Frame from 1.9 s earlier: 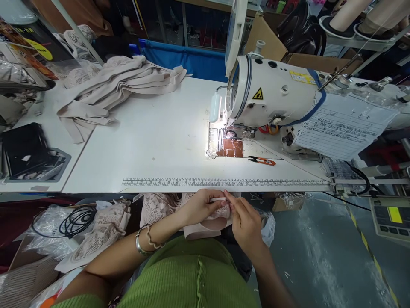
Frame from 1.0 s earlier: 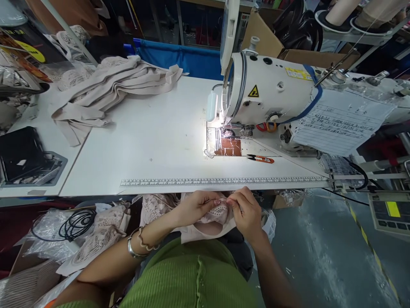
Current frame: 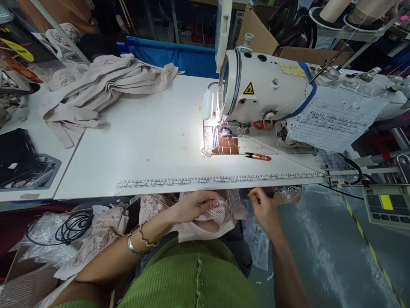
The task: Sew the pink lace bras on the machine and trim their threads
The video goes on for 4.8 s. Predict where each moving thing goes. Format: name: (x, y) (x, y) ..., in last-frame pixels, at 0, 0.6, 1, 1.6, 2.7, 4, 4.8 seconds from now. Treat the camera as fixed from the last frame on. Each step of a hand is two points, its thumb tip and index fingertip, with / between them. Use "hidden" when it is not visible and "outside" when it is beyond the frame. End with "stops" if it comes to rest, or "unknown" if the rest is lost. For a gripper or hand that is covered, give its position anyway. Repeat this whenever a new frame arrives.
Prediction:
pale pink lace bra: (214, 221) (213, 218) (214, 216) (213, 217) (224, 224) (224, 228) (221, 223)
left hand: (222, 201)/(217, 213) (216, 198)/(222, 206) (225, 201)/(225, 210) (226, 199)/(227, 205) (232, 208)/(224, 218) (235, 218)/(234, 220) (231, 207)/(230, 207)
right hand: (250, 193)/(249, 199) (233, 196)/(232, 206) (235, 200)/(229, 186) (237, 201)/(222, 189) (256, 182)/(259, 205) (235, 203)/(232, 212) (237, 202)/(227, 193)

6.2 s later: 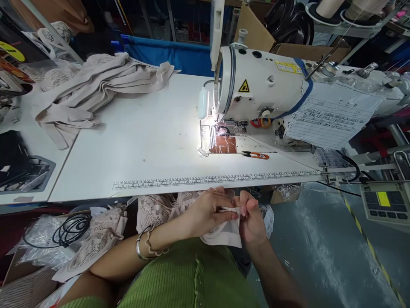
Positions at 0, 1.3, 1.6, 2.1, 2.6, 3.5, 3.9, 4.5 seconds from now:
pale pink lace bra: (224, 230) (227, 215) (224, 222) (224, 222) (220, 222) (214, 226) (224, 225) (224, 218)
left hand: (240, 215)/(233, 224) (219, 216)/(214, 227) (219, 216)/(213, 228) (219, 216)/(215, 226) (220, 211)/(211, 223) (222, 206)/(216, 206) (234, 217)/(224, 221) (231, 207)/(230, 214)
right hand: (263, 194)/(254, 210) (241, 209)/(230, 204) (228, 204)/(226, 209) (224, 204)/(223, 214) (237, 200)/(238, 208) (226, 208)/(221, 210) (235, 207)/(238, 214) (259, 196)/(257, 186)

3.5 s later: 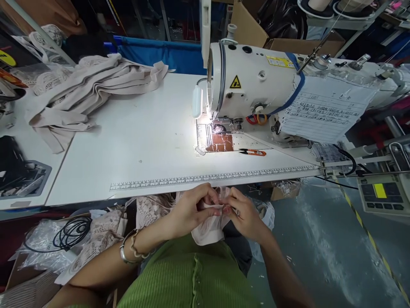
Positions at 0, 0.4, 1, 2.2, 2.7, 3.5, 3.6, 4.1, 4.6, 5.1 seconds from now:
pale pink lace bra: (211, 224) (221, 223) (221, 216) (216, 220) (214, 223) (215, 226) (215, 226) (214, 227) (215, 226) (217, 222)
left hand: (218, 204)/(213, 204) (231, 214)/(222, 218) (228, 204)/(228, 212) (229, 204)/(229, 211) (226, 207)/(211, 220) (225, 206)/(217, 216) (226, 205)/(216, 214) (225, 210)/(216, 216) (226, 210)/(215, 215) (226, 211)/(221, 217)
right hand: (223, 205)/(219, 208) (232, 204)/(236, 212) (256, 193)/(254, 183) (229, 203)/(219, 188) (280, 179)/(283, 200) (234, 196)/(235, 209) (236, 192)/(239, 205) (230, 199)/(233, 210) (226, 200)/(234, 214) (260, 184)/(260, 185)

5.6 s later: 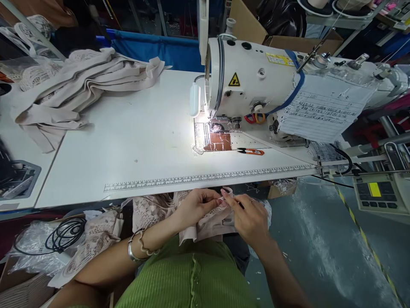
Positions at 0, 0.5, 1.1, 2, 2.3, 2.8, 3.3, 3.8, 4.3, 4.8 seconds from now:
pale pink lace bra: (211, 222) (211, 222) (215, 229) (215, 225) (214, 225) (214, 226) (212, 224) (220, 215) stops
left hand: (224, 200)/(223, 208) (223, 201)/(226, 206) (233, 211)/(224, 224) (222, 199)/(215, 210) (223, 199)/(218, 210) (225, 200)/(215, 210) (219, 206)/(206, 217) (212, 202)/(216, 208) (214, 204)/(215, 212) (214, 206)/(214, 215)
right hand: (238, 203)/(221, 191) (236, 202)/(220, 188) (247, 196)/(249, 217) (230, 197)/(233, 197) (233, 192)/(226, 199) (230, 196)/(233, 202) (244, 187)/(243, 192) (237, 197)/(228, 184) (230, 200)/(212, 188) (228, 196)/(216, 184)

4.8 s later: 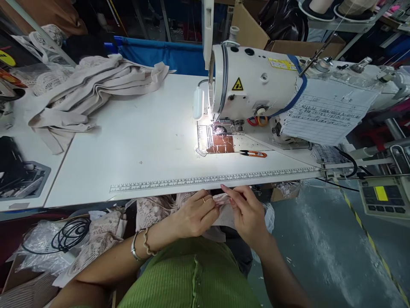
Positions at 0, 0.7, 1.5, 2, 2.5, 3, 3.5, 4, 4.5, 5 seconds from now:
pale pink lace bra: (221, 217) (220, 218) (224, 220) (225, 220) (221, 222) (221, 222) (221, 222) (223, 229) (223, 222) (219, 225)
left hand: (217, 208)/(217, 217) (216, 207)/(218, 215) (224, 209)/(212, 219) (234, 205)/(231, 214) (233, 198)/(227, 207) (231, 198)/(230, 205) (232, 200)/(231, 205) (240, 212)/(236, 225) (226, 202)/(223, 213) (227, 208)/(226, 218)
right hand: (231, 198)/(219, 186) (230, 202)/(215, 188) (288, 193)/(279, 189) (238, 203)/(241, 216) (242, 203)/(229, 188) (243, 202)/(229, 187) (240, 205)/(228, 187) (246, 195)/(256, 218) (236, 202)/(233, 201) (236, 203)/(238, 216)

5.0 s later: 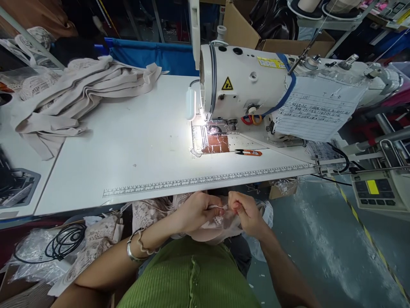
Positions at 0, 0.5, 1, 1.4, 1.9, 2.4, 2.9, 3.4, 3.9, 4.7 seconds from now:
pale pink lace bra: (215, 225) (214, 224) (216, 217) (218, 216) (219, 217) (218, 222) (221, 218) stops
left hand: (223, 207)/(222, 218) (222, 205)/(218, 216) (212, 205)/(218, 204) (212, 206)/(215, 214) (212, 207)/(215, 216) (224, 206)/(222, 214) (219, 199)/(213, 211) (220, 201)/(220, 209) (217, 200)/(212, 211) (216, 202)/(216, 207)
right hand: (231, 203)/(234, 215) (229, 201)/(231, 212) (229, 203)/(224, 200) (235, 203)/(218, 191) (234, 202)/(220, 188) (235, 201)/(227, 215) (231, 202)/(230, 194) (233, 197)/(233, 204) (226, 202)/(227, 202) (232, 199)/(234, 207)

